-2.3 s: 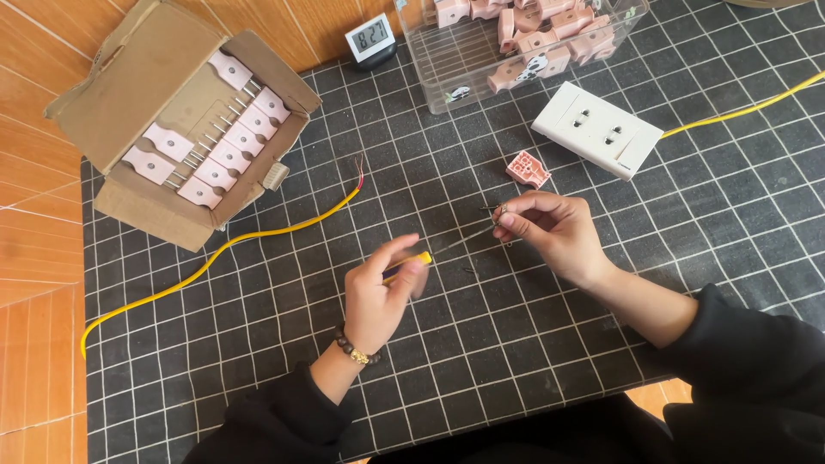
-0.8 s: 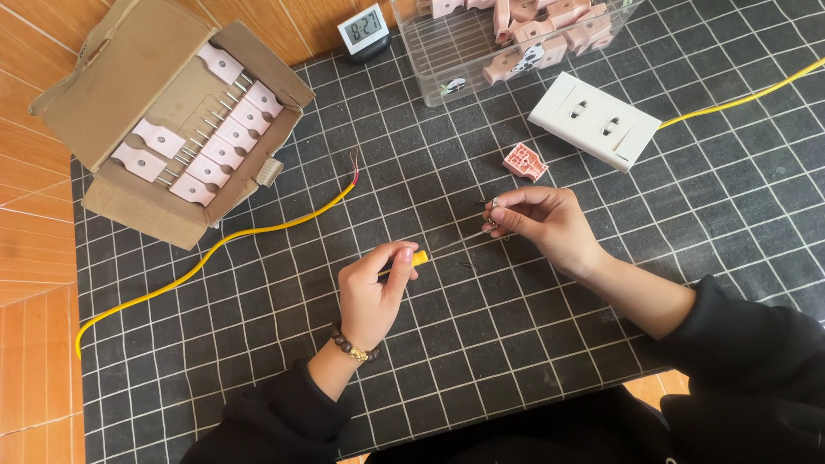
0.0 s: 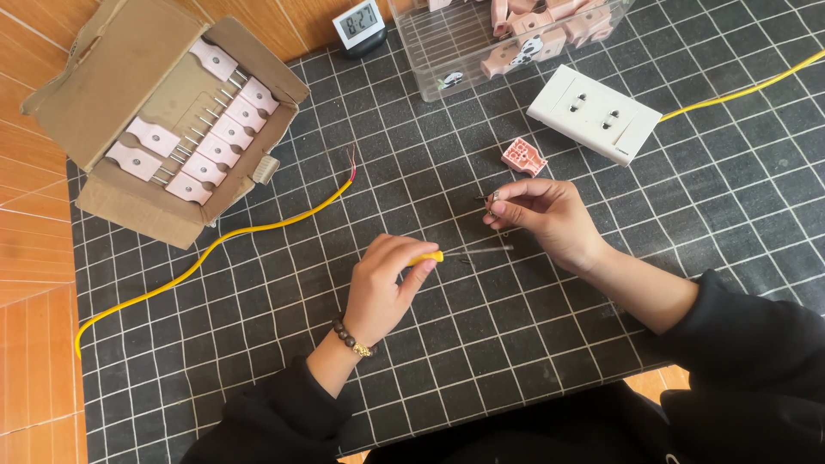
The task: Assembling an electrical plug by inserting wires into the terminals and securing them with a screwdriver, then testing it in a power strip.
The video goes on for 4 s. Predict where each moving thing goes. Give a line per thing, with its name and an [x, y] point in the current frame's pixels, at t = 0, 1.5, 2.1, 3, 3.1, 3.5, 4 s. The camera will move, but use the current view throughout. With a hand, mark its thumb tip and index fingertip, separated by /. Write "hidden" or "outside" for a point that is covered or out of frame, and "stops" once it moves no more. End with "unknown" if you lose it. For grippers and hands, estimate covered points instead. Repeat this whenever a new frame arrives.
yellow and blue screwdriver: [437, 256] [416, 244] [409, 236] stops
yellow power cable: [214, 244] [214, 244] [214, 244] [213, 268] [215, 273] [256, 293] [261, 292]
metal plug pin: [494, 201] [496, 204] [496, 197] [495, 200] [494, 200] [487, 219] [483, 240]
left hand: [432, 258]/[439, 247] [408, 242]/[416, 232] [412, 245]/[409, 224] [339, 238]/[345, 216] [342, 237]/[349, 215] [424, 267]/[448, 251] [426, 275]/[455, 257]
right hand: [493, 206]/[493, 200] [492, 209]/[492, 203] [497, 198]/[495, 194] [495, 200]/[492, 196] [494, 202]/[491, 197] [486, 219]/[482, 215] [483, 240]/[478, 232]

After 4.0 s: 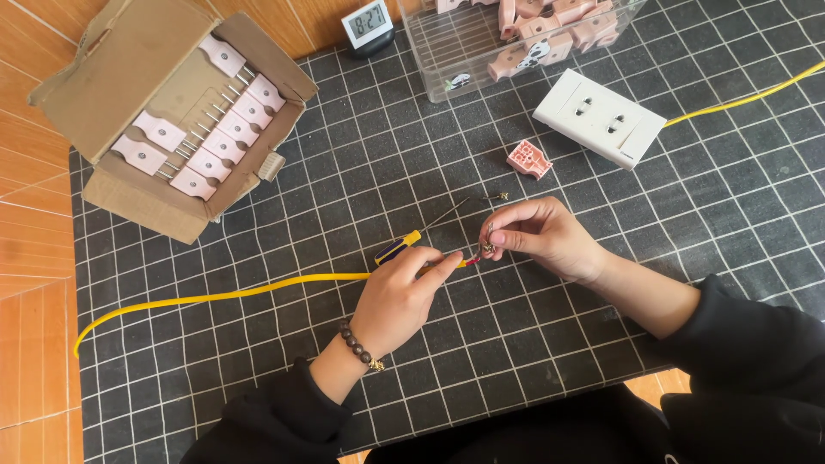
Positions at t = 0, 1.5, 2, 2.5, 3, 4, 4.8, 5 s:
yellow and blue screwdriver: [412, 237] [414, 235] [407, 227] [415, 244] [419, 250] [425, 248] [432, 247] [435, 251]
metal plug pin: [489, 241] [499, 210] [502, 202] [501, 203] [499, 209] stops
left hand: [431, 275]/[460, 257] [404, 242]/[408, 226] [399, 234]/[397, 223] [408, 248]/[411, 232] [404, 249]/[415, 244] [416, 255]/[420, 237] [429, 259]/[436, 245] [434, 262]/[452, 258]
right hand: [489, 241]/[484, 232] [500, 207]/[493, 204] [502, 198]/[497, 195] [505, 198]/[499, 196] [501, 204]/[497, 200] [497, 208]/[495, 202] [500, 208]/[497, 202] [503, 204]/[498, 203]

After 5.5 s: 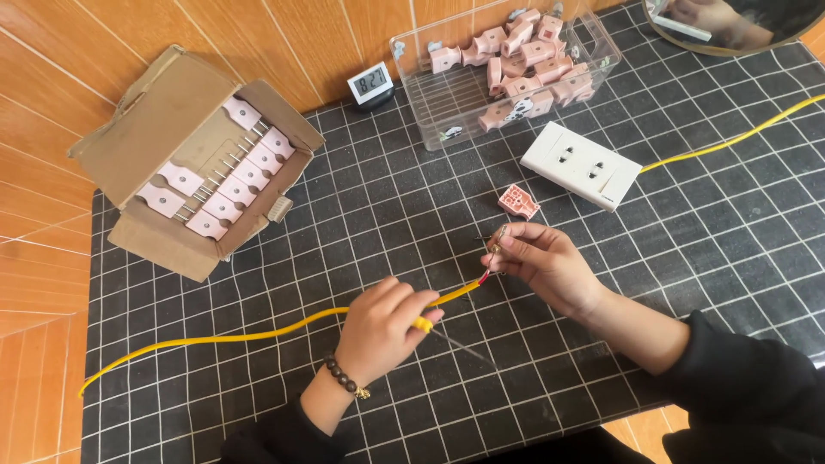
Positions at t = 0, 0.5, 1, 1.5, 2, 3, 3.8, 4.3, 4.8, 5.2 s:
yellow and blue screwdriver: [425, 326] [415, 314] [417, 314] [417, 318] [421, 320] [426, 321] [423, 320] [415, 316] [419, 284] [417, 289]
metal plug pin: [498, 241] [464, 225] [463, 224] [459, 227] [475, 233] [479, 235] [479, 235] [477, 231] [478, 223] [476, 232]
left hand: [437, 312]/[436, 297] [430, 302]/[430, 294] [431, 298]/[434, 290] [433, 303]/[433, 300] [436, 307]/[440, 296] [439, 311]/[444, 304] [432, 311]/[436, 292] [427, 305]/[429, 288] [415, 290]/[402, 269] [410, 287]/[415, 283]
right hand: [504, 236]/[496, 237] [513, 227]/[507, 211] [493, 244]/[486, 230] [518, 245]/[494, 222] [509, 234]/[500, 225] [500, 252]/[489, 240] [495, 248]/[484, 248] [499, 245]/[488, 242] [502, 239]/[494, 237] [497, 247]/[489, 245]

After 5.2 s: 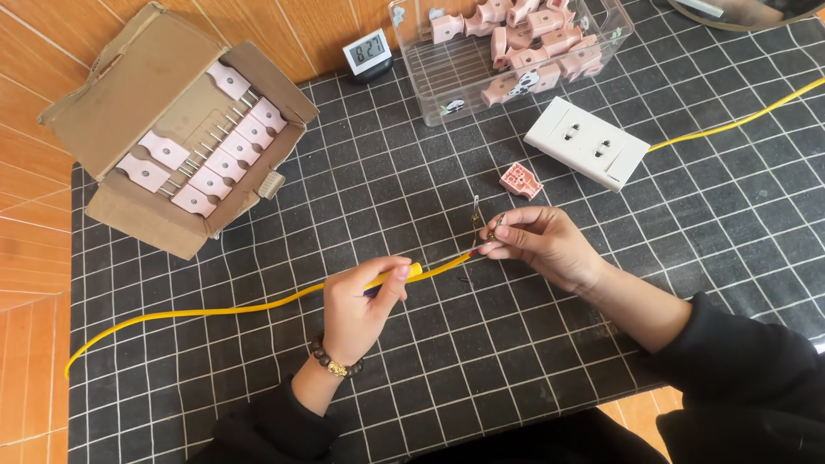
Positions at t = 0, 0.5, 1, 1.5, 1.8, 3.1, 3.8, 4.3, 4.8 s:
yellow and blue screwdriver: [414, 269] [412, 270] [415, 264] [415, 264] [415, 269] [375, 239] stops
yellow power cable: [271, 307] [271, 304] [270, 303] [269, 302] [268, 302] [268, 307] [257, 314] [264, 321] [273, 332]
metal plug pin: [476, 213] [474, 213] [471, 212] [472, 214] [471, 215] [471, 207] [419, 180] [420, 188] [478, 222]
metal plug pin: [495, 229] [493, 230] [491, 230] [489, 232] [489, 233] [497, 226] [426, 183] [431, 197] [489, 223]
pink plug housing base: [521, 180] [521, 180] [521, 180] [521, 180] [521, 180] [521, 180] [511, 181] [508, 205] [501, 230]
left hand: [406, 267]/[411, 264] [398, 262]/[407, 266] [412, 270]/[420, 266] [410, 271]/[419, 260] [412, 273]/[415, 259] [435, 280]/[432, 265] [414, 258]/[409, 255] [421, 273]/[432, 254] [434, 292]/[448, 269]
right hand: [497, 228]/[488, 226] [492, 233]/[485, 228] [490, 233]/[485, 230] [487, 237]/[483, 233] [487, 237]/[483, 233] [496, 230]/[491, 223] [514, 196]/[508, 177] [508, 205]/[499, 196] [486, 242]/[489, 226]

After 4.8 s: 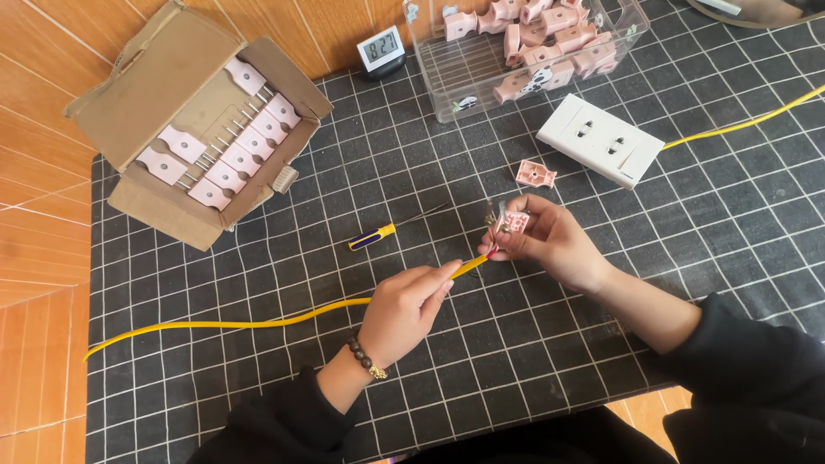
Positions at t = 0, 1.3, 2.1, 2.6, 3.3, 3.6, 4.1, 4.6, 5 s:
yellow power cable: [289, 321] [290, 324] [292, 325] [290, 325] [292, 325] [294, 328] [294, 320] [295, 328] [236, 322]
metal plug pin: [491, 217] [493, 217] [493, 215] [492, 216] [492, 219] [495, 216] [495, 221] [493, 229] [512, 205]
metal plug pin: [501, 218] [507, 220] [507, 216] [506, 219] [506, 220] [511, 216] [512, 220] [506, 232] [525, 208]
pink plug housing base: [513, 226] [504, 230] [503, 228] [502, 229] [503, 231] [502, 230] [503, 234] [499, 244] [518, 221]
left hand: [446, 285]/[460, 263] [440, 290]/[466, 266] [441, 291]/[468, 266] [440, 291]/[467, 268] [442, 293]/[470, 271] [449, 299]/[476, 275] [458, 290]/[477, 274] [486, 232]/[489, 223] [514, 186]/[522, 178]
right hand: [498, 237]/[501, 221] [493, 234]/[482, 218] [495, 226]/[483, 234] [489, 242]/[482, 238] [491, 233]/[484, 246] [498, 225]/[479, 227] [498, 230]/[478, 236] [485, 245]/[480, 258] [514, 216]/[496, 229]

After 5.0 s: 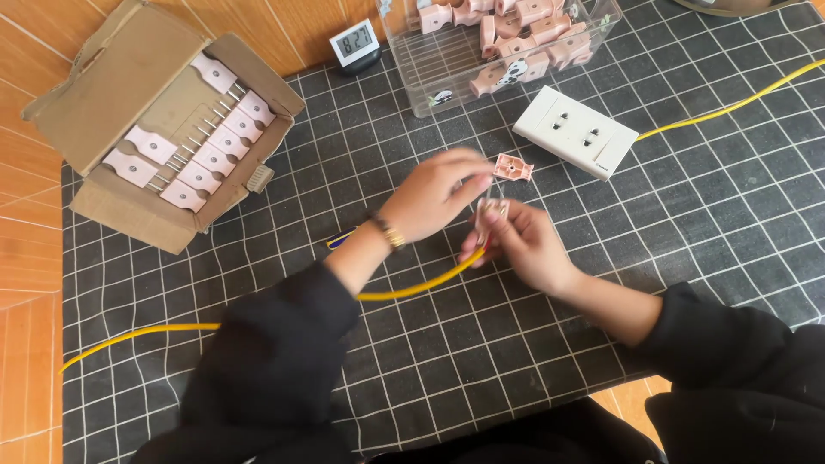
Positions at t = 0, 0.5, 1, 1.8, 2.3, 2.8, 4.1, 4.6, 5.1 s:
yellow power cable: [206, 326] [228, 323] [258, 333] [261, 328] [261, 328] [261, 327] [254, 334] stops
metal plug pin: [486, 200] [493, 198] [475, 211] [472, 214] [470, 214] [468, 215] [449, 238] stops
metal plug pin: [499, 202] [506, 198] [488, 210] [484, 213] [482, 213] [481, 215] [461, 239] stops
pink plug housing base: [492, 215] [497, 215] [483, 228] [479, 232] [478, 232] [477, 232] [468, 266] [461, 262] [465, 256]
pink plug housing cover: [513, 168] [507, 180] [394, 261] [387, 256] [406, 243] [405, 242] [452, 272] [452, 262] [454, 258]
left hand: [488, 180]/[496, 172] [485, 203]/[511, 179] [397, 273]/[388, 266] [383, 242]/[387, 226] [386, 258]/[402, 227] [390, 246]/[401, 230] [456, 295]/[457, 269] [451, 284]/[455, 260] [449, 283]/[458, 260]
right hand: [488, 211]/[472, 224] [492, 212]/[473, 223] [477, 222]/[461, 237] [476, 225]/[458, 241] [472, 227]/[457, 242] [472, 227]/[457, 242] [460, 258]/[454, 263] [455, 284]/[442, 275] [449, 285]/[446, 278]

